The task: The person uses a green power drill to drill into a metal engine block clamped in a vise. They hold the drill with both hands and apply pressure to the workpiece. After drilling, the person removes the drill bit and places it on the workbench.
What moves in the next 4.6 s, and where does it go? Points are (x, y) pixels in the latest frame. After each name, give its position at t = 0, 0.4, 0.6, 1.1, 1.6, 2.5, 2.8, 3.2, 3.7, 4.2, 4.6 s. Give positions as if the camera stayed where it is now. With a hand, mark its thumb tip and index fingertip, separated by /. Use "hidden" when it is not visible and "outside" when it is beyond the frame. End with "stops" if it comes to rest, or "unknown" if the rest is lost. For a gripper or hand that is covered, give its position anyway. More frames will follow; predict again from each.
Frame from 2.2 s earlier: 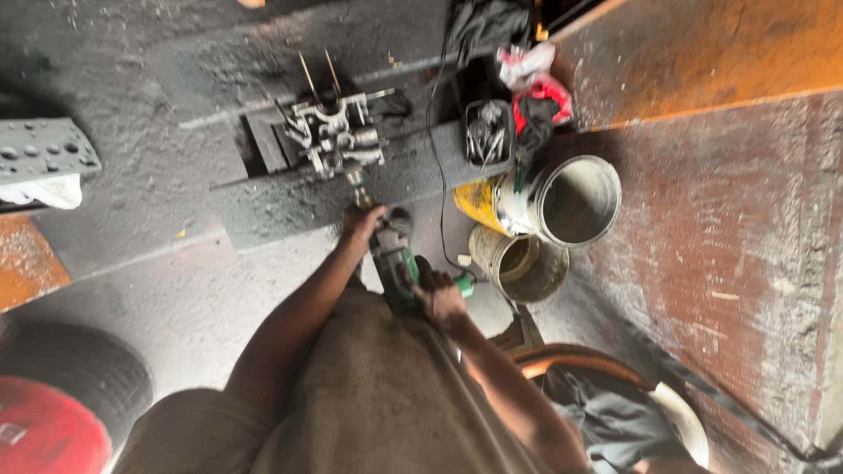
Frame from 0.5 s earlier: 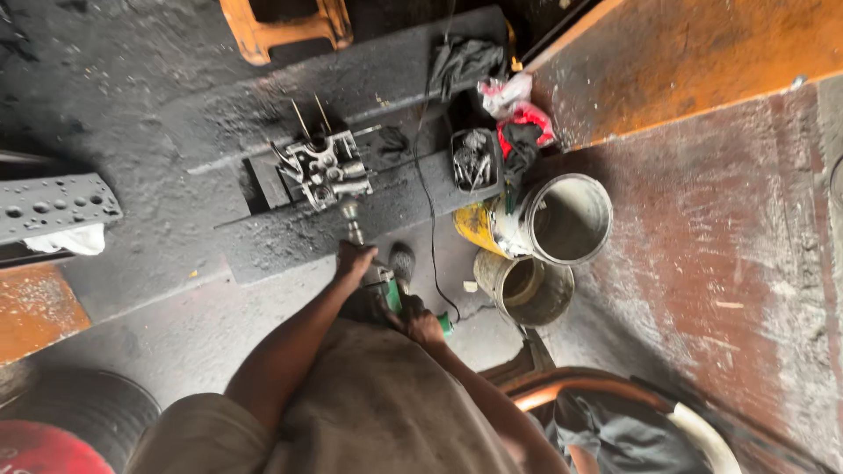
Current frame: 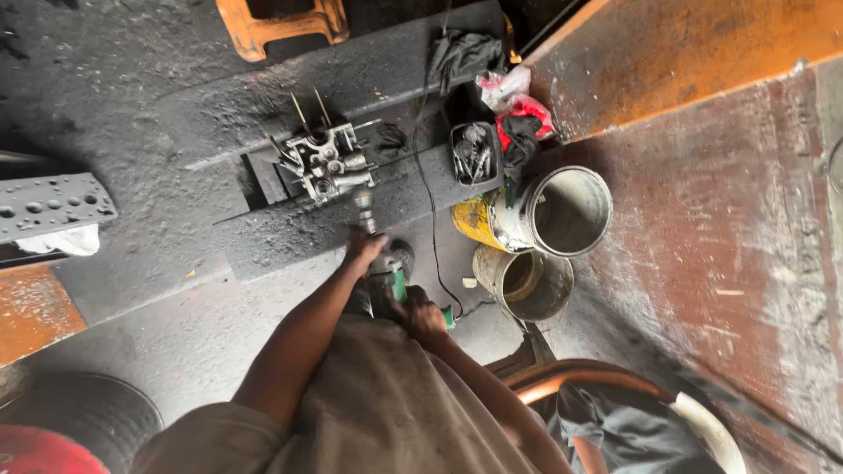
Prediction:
green power drill: (385, 279) (408, 269) (411, 258) (396, 255) (387, 250) (407, 255) (399, 260) (406, 270) (395, 272) (410, 274) (399, 278)
left hand: (390, 231)/(374, 228) (397, 224)/(405, 230) (401, 216)/(408, 219) (384, 213)/(392, 217) (374, 211)/(385, 217) (394, 217)/(408, 222) (386, 222)/(402, 226) (390, 225)/(401, 230) (382, 228)/(398, 237) (410, 222)/(402, 219) (392, 223)/(378, 218)
right hand: (404, 314)/(379, 285) (439, 324)/(435, 262) (427, 309)/(441, 254) (411, 304)/(421, 254) (402, 300)/(419, 246) (415, 309)/(439, 253) (414, 311)/(429, 256) (417, 320)/(436, 264) (418, 317)/(424, 266) (420, 316)/(436, 264) (412, 332)/(426, 273)

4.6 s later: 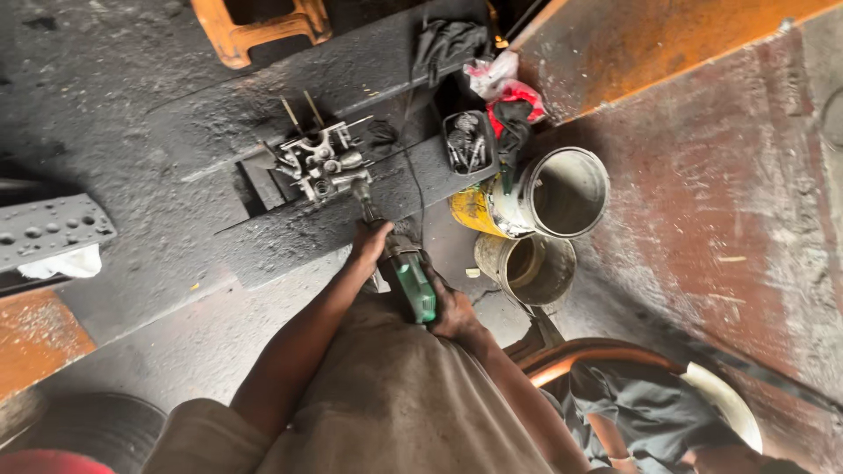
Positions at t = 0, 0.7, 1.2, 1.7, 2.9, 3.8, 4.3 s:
green power drill: (404, 273) (389, 268) (388, 267) (393, 282) (392, 282) (399, 219) (435, 187)
left hand: (392, 219)/(378, 215) (375, 212)/(361, 212) (379, 215)/(372, 216) (376, 221)/(360, 224) (374, 231)/(362, 234) (370, 169)/(375, 177) (399, 162)/(408, 162)
right hand: (421, 324)/(430, 265) (403, 309)/(410, 252) (397, 317)/(410, 252) (408, 320)/(415, 268) (409, 322)/(412, 270) (445, 256)/(410, 195) (470, 214)/(453, 158)

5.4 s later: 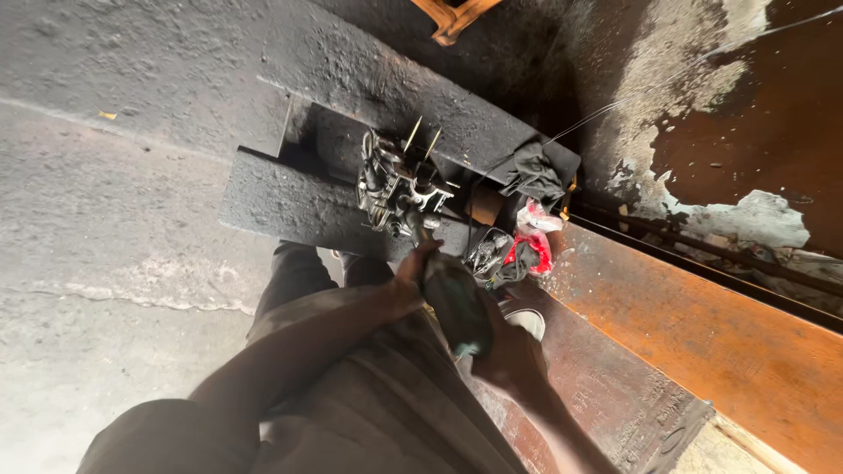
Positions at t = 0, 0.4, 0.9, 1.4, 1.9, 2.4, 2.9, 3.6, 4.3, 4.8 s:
green power drill: (452, 296) (460, 281) (455, 276) (441, 277) (457, 255) (447, 248) (468, 264) (463, 264) (460, 281) (439, 294)
left hand: (440, 243)/(451, 251) (446, 234)/(457, 241) (439, 223)/(449, 229) (438, 219)/(440, 224) (448, 200)/(450, 208) (446, 208)/(443, 187) (445, 220)/(456, 213) (442, 210)/(456, 218) (441, 226)/(459, 238) (439, 235)/(449, 251)
right hand: (465, 355)/(484, 284) (486, 337)/(492, 273) (495, 336)/(482, 256) (445, 330)/(475, 281) (462, 321)/(484, 258) (465, 312)/(479, 249) (469, 326)/(485, 278) (469, 331)/(486, 266) (467, 326)/(487, 281) (441, 339)/(474, 294)

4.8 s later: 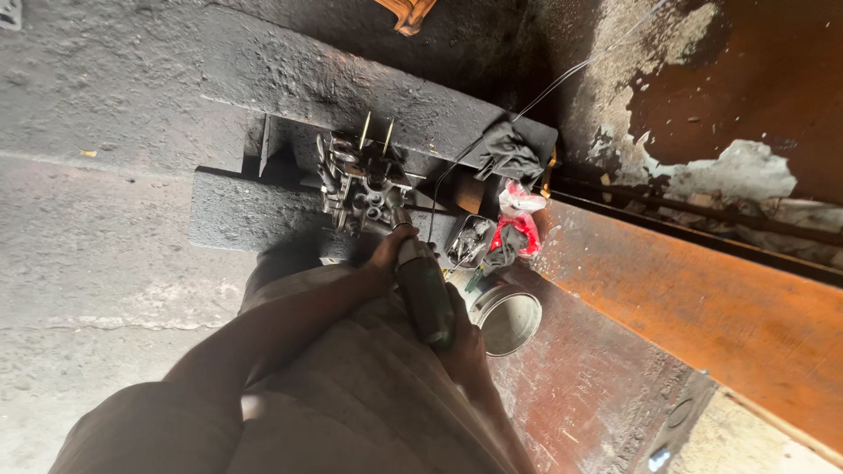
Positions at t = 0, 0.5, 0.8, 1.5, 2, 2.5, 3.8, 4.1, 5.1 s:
green power drill: (421, 287) (405, 280) (413, 284) (443, 245) (439, 248) (466, 225) (452, 202) (446, 210) (434, 200)
left hand: (417, 228)/(430, 242) (393, 224)/(408, 234) (399, 229)/(409, 235) (404, 213)/(398, 196) (393, 209)/(406, 208) (438, 201)/(438, 178) (409, 170)/(413, 168) (405, 167)/(412, 175) (385, 159)/(398, 166)
right hand: (424, 332)/(454, 284) (409, 334)/(439, 281) (423, 331)/(441, 279) (467, 297)/(462, 257) (459, 291)/(456, 248) (488, 273)/(483, 245) (474, 252)/(473, 224) (464, 260)/(468, 229) (463, 256)/(451, 209)

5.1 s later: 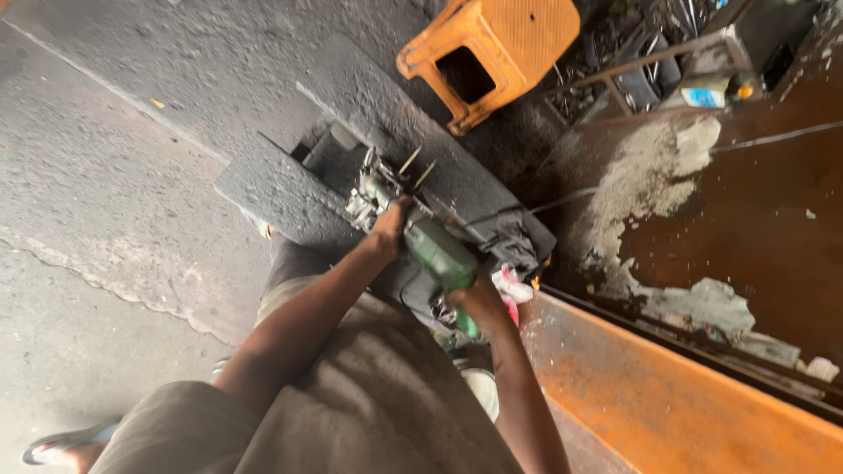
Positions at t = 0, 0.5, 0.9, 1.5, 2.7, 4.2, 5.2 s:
green power drill: (436, 249) (428, 259) (447, 283) (400, 282) (364, 307) (365, 293) (364, 295)
left hand: (407, 199)/(414, 213) (420, 208)/(431, 217) (432, 231)/(442, 238) (399, 254)/(406, 235) (372, 249)/(379, 261) (389, 246)/(385, 255) (393, 255)/(385, 261)
right hand: (447, 305)/(449, 262) (434, 310)/(456, 259) (446, 342)/(471, 283) (394, 332)/(434, 280) (354, 355)/(394, 295) (350, 334)/(410, 287) (339, 341)/(397, 310)

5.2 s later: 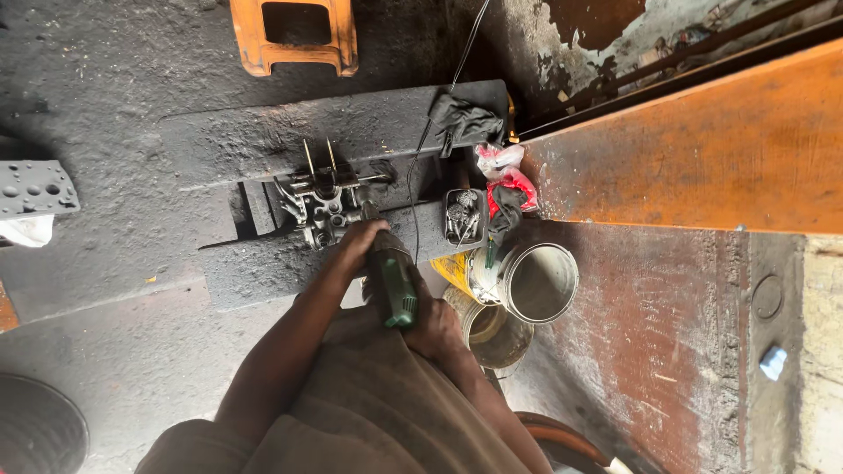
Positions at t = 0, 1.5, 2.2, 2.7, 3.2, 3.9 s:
green power drill: (391, 274) (398, 287) (378, 302) (361, 303) (366, 294) (366, 291)
left hand: (387, 224)/(389, 232) (384, 233)/(383, 238) (387, 248)/(384, 249) (365, 245)/(361, 241) (366, 234)/(362, 236) (370, 233)/(366, 237)
right hand: (398, 324)/(418, 265) (416, 328)/(425, 281) (370, 356)/(405, 299) (364, 350)/(391, 295) (375, 341)/(391, 285) (367, 340)/(392, 288)

